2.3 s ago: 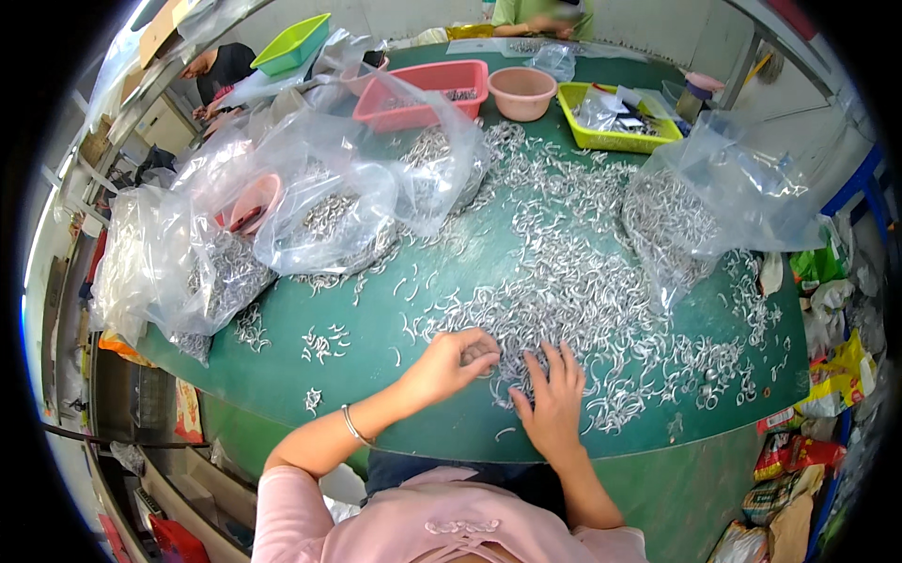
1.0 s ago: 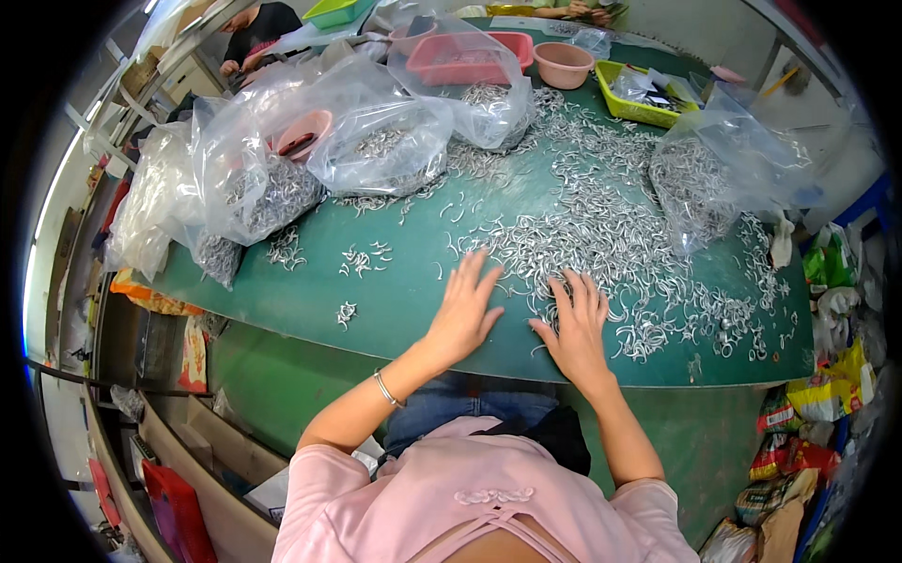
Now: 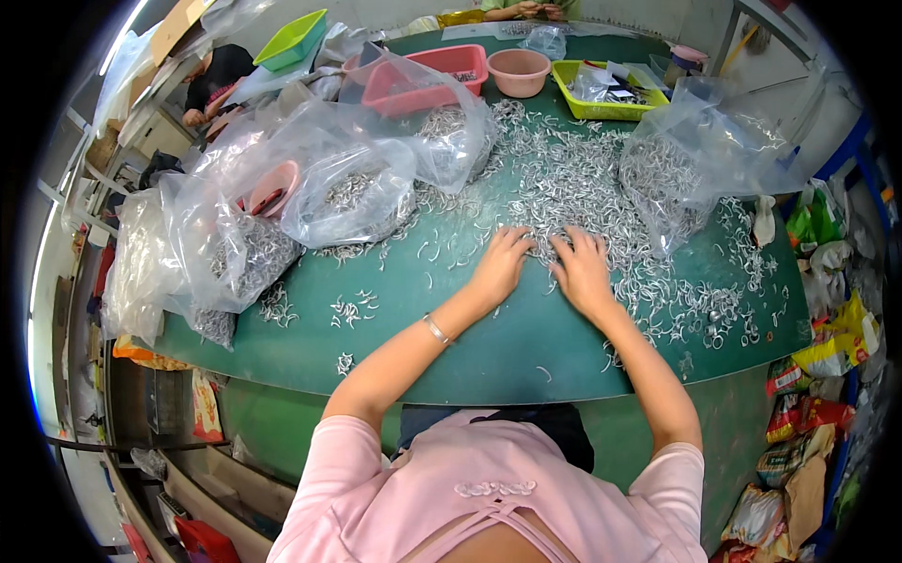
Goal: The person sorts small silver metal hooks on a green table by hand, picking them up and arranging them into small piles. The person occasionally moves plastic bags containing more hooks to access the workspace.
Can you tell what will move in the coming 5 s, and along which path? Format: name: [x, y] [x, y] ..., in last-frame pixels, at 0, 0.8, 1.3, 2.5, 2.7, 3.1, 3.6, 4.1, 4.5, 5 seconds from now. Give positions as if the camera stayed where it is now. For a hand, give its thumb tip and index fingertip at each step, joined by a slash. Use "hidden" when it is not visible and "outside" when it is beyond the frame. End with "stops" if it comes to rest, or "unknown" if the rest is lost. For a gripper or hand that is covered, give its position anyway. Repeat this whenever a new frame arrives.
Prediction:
large pile of silver metal hooks: [575, 204] [570, 218] [563, 215] [573, 216] [578, 221] [580, 218] [571, 225] stops
left hand: [524, 260]/[532, 244] [506, 312]/[518, 288] [497, 239]/[497, 219] [513, 310]/[517, 279] [496, 311]/[500, 281] [483, 342]/[487, 314] [483, 328]/[486, 306] [479, 355]/[482, 327] [489, 362]/[495, 347] [467, 358]/[473, 344]
right hand: [551, 270]/[549, 240] [539, 315]/[540, 286] [608, 235]/[601, 233] [549, 331]/[539, 293] [573, 323]/[562, 295] [580, 295]/[579, 276] [539, 318]/[539, 298] [506, 352]/[504, 346] [531, 313]/[529, 306] [515, 314]/[513, 303]

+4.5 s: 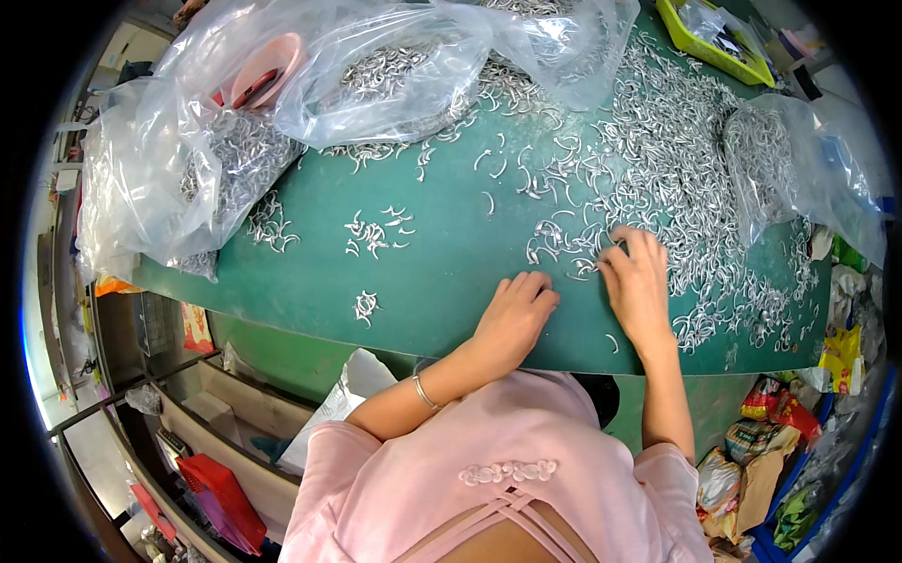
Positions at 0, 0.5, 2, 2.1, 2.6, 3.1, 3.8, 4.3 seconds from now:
small bunch of silver metal hooks: hidden hidden [537, 306] [537, 306] [537, 306] [537, 306] [536, 304] [471, 316]
left hand: [546, 312]/[556, 298] [522, 307]/[534, 292] [532, 272]/[537, 256] [530, 272]/[534, 254] [527, 267]/[529, 251] [517, 262]/[519, 248] [510, 293]/[515, 266] [474, 323]/[480, 302]
right hand: [605, 265]/[605, 256] [589, 265]/[591, 252] [560, 239]/[564, 230] [571, 247]/[576, 240] [566, 259]/[563, 241] [562, 289]/[563, 283] [533, 313]/[546, 281] [519, 319]/[523, 293]

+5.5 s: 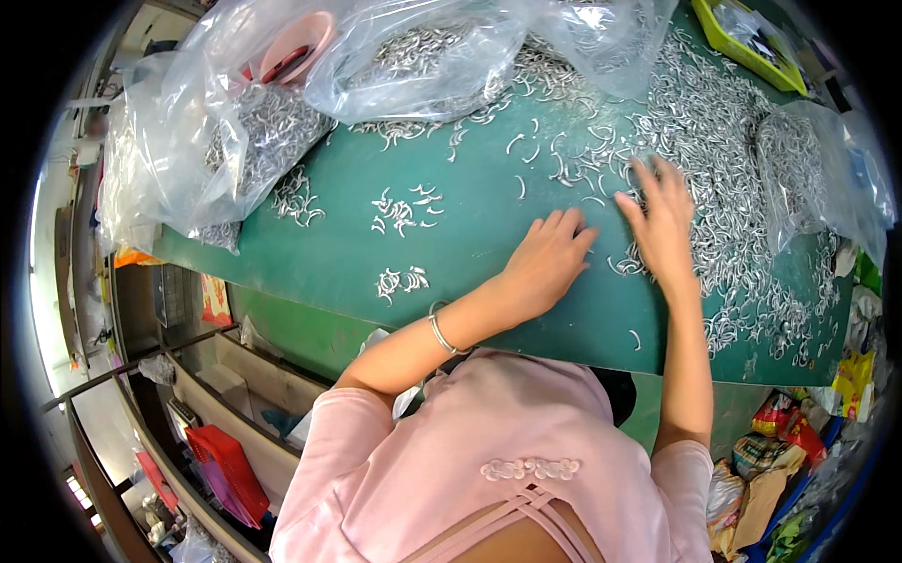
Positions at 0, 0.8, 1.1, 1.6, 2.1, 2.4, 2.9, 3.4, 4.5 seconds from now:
handful of silver metal hooks: hidden hidden hidden [530, 252] [537, 263] [537, 260] [504, 264] [506, 276] [500, 289]
left hand: [575, 265]/[587, 239] [533, 237]/[546, 216] [534, 236]/[542, 220] [525, 244]/[537, 238] [531, 247]/[555, 244] [539, 236]/[559, 230] [508, 248]/[521, 224] [503, 247]/[520, 233] [512, 264]/[526, 240]
right hand: [616, 206]/[633, 167] [574, 281]/[571, 252] [595, 207]/[599, 183] [585, 254]/[591, 245] [598, 197]/[606, 191] [569, 210]/[575, 197] [580, 286]/[575, 261] [581, 270]/[584, 248] [593, 199]/[596, 190]

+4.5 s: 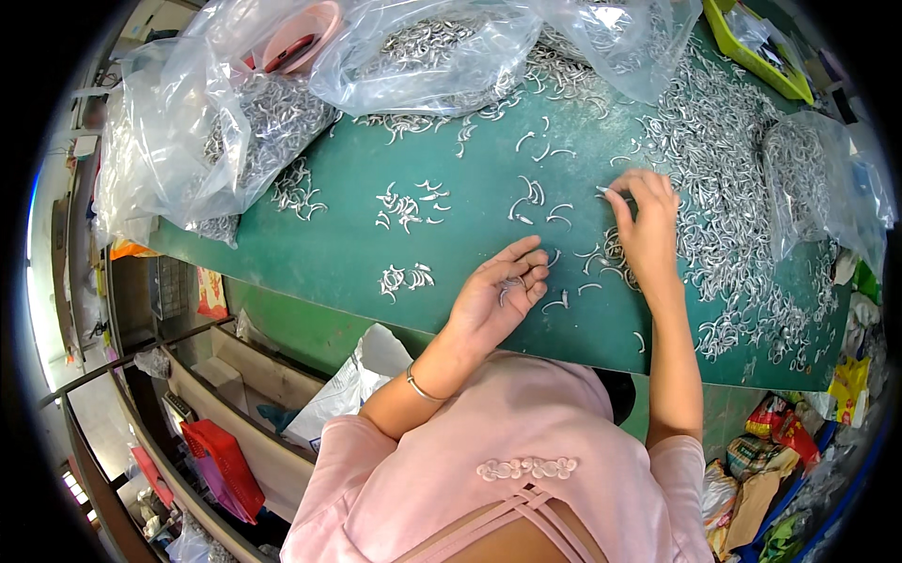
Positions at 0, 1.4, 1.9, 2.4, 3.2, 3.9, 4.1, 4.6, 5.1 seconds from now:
handful of silver metal hooks: [509, 287] [486, 290] [506, 282] [489, 281] [488, 281] [523, 308] [520, 308] [523, 315] [518, 305]
left hand: [522, 262]/[536, 238] [484, 255]/[509, 238] [499, 256]/[516, 243] [481, 256]/[496, 242] [486, 255]/[500, 244] [519, 283]/[552, 278] [527, 281]/[552, 274] [530, 289]/[556, 289] [525, 281]/[547, 271]
right hand: [605, 200]/[609, 191] [530, 249]/[532, 238] [559, 283]/[577, 241] [652, 226]/[652, 202] [659, 248]/[668, 235] [593, 272]/[602, 253] [586, 274]/[593, 261] [560, 235]/[565, 217] [557, 236]/[567, 229]

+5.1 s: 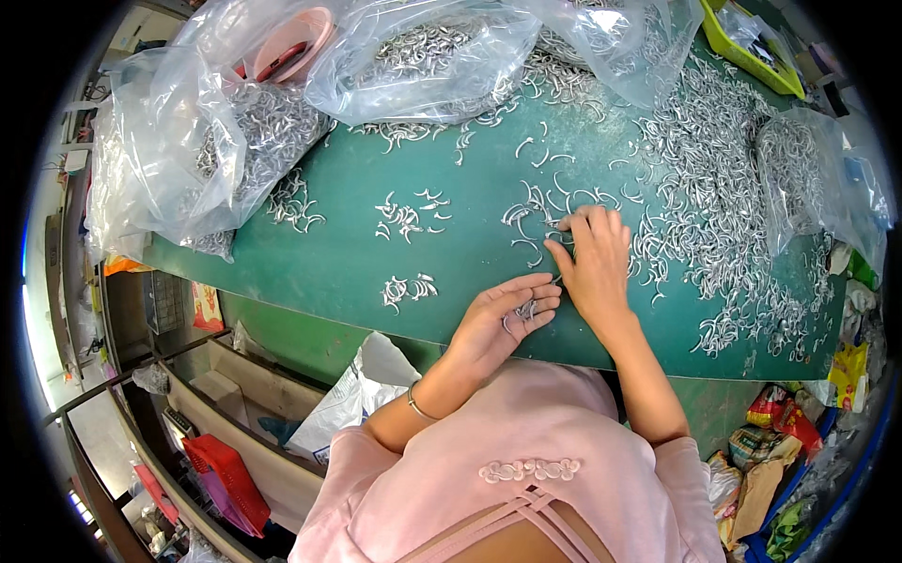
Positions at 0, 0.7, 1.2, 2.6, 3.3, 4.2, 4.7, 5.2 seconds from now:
handful of silver metal hooks: [521, 311] [518, 300] [517, 309] [517, 305] [529, 310] [518, 301] [532, 304] [547, 318]
left hand: [527, 287]/[548, 276] [514, 271]/[539, 265] [524, 284]/[545, 277] [521, 267]/[546, 265] [540, 286]/[562, 280] [514, 271]/[546, 265] [531, 274]/[560, 273] [555, 292]/[578, 291]
right hand: [557, 241]/[566, 234] [540, 274]/[545, 260] [572, 253]/[578, 244] [543, 275]/[552, 266] [551, 226]/[555, 206] [551, 208]/[554, 194] [584, 253]/[592, 234] [610, 219]/[611, 206]

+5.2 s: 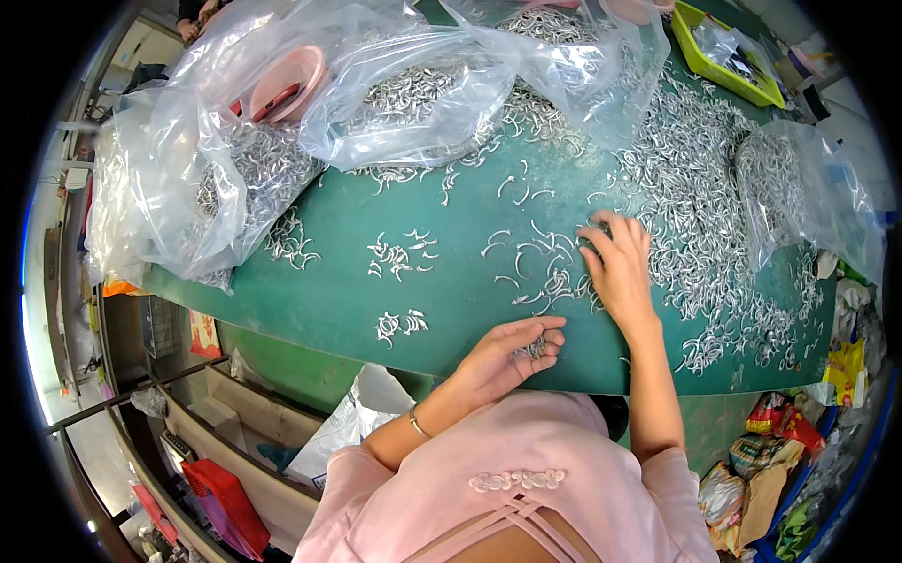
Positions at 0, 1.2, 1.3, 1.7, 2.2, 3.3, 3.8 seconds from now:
handful of silver metal hooks: [531, 348] [530, 355] [531, 357] [520, 354] [524, 353] [389, 254] [385, 256]
left hand: [537, 323]/[560, 320] [537, 332]/[560, 328] [539, 333]/[562, 332] [533, 331]/[555, 331] [533, 321]/[554, 326] [392, 255]/[388, 230] [521, 310]/[517, 296]
right hand: [590, 250]/[589, 237] [581, 282]/[587, 271] [556, 281]/[563, 268] [562, 279]/[567, 271] [578, 299]/[590, 267] [603, 298]/[606, 276] [563, 308]/[568, 302]

